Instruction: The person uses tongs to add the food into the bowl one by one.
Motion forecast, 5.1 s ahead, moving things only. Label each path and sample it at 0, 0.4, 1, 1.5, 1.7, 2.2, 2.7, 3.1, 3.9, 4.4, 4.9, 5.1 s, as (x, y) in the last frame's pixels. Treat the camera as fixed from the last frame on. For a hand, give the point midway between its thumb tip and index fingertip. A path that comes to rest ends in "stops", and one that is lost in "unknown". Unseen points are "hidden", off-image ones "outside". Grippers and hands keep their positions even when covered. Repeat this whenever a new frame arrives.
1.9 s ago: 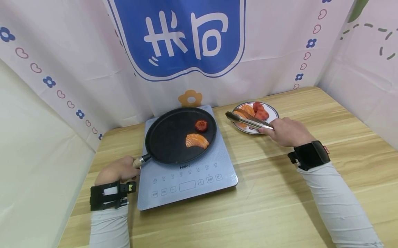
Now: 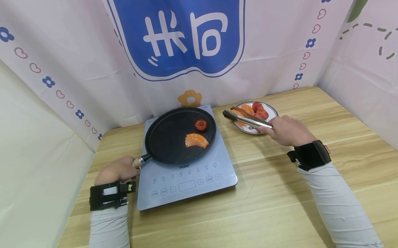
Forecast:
metal tongs: (249, 119) (249, 119) (248, 118) (247, 118) (246, 118) (245, 117) (244, 116) (242, 116) (239, 117) (237, 117) (234, 118) (232, 119)
orange salmon slice: (238, 116) (238, 115) (236, 114) (234, 113) (233, 113) (232, 112) (231, 111) (229, 111) (226, 111) (222, 112) (219, 113) (217, 114)
right hand: (258, 131) (257, 131) (257, 130) (256, 130) (256, 130) (255, 129) (255, 130) (254, 130) (253, 131) (251, 132) (248, 133) (247, 133)

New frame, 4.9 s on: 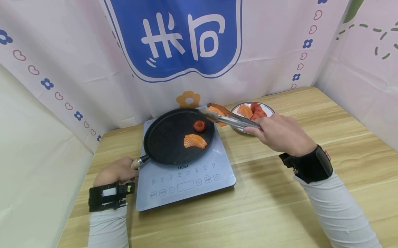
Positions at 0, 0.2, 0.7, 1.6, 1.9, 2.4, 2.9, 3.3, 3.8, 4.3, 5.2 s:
metal tongs: (231, 118) (230, 120) (226, 122) (218, 128) (216, 131) (213, 132) (209, 135) (205, 137) (200, 140) (196, 143) (193, 146)
orange salmon slice: (217, 114) (215, 115) (212, 117) (203, 124) (200, 127) (197, 129) (194, 131) (189, 132) (184, 136) (181, 140) (179, 145)
right hand: (246, 133) (245, 134) (243, 136) (237, 142) (235, 144) (232, 145) (228, 147) (226, 148) (219, 151) (216, 153) (211, 157)

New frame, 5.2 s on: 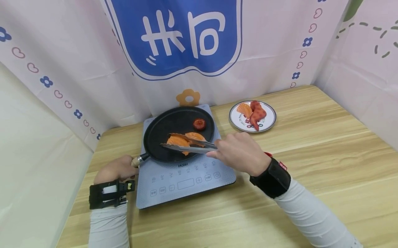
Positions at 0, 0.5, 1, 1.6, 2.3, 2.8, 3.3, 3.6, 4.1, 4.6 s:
metal tongs: (193, 145) (192, 147) (190, 147) (190, 148) (190, 149) (190, 148) (189, 148) (190, 146) (193, 142) (198, 138)

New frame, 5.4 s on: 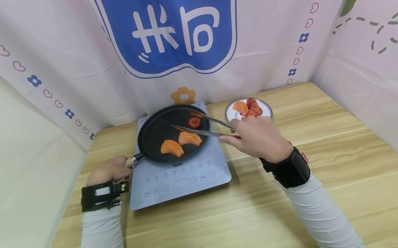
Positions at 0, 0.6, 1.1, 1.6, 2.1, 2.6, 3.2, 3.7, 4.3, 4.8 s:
metal tongs: (208, 126) (217, 120) (224, 115) (231, 112) (236, 111) (237, 112) (242, 111) (245, 111) (247, 111) (249, 111)
right hand: (224, 137) (232, 132) (240, 128) (244, 125) (247, 124) (249, 126) (253, 127) (255, 126) (257, 126) (259, 126)

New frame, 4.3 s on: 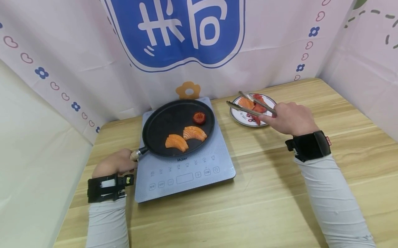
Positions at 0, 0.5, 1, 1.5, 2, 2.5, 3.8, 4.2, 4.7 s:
metal tongs: (254, 107) (256, 107) (257, 107) (257, 108) (259, 107) (257, 109) (252, 114) (253, 115) (250, 117)
orange salmon slice: (246, 103) (246, 103) (246, 103) (246, 103) (248, 101) (247, 103) (243, 110) stops
right hand: (263, 123) (265, 122) (266, 122) (267, 122) (270, 121) (265, 124) (261, 130) (261, 131) (261, 136)

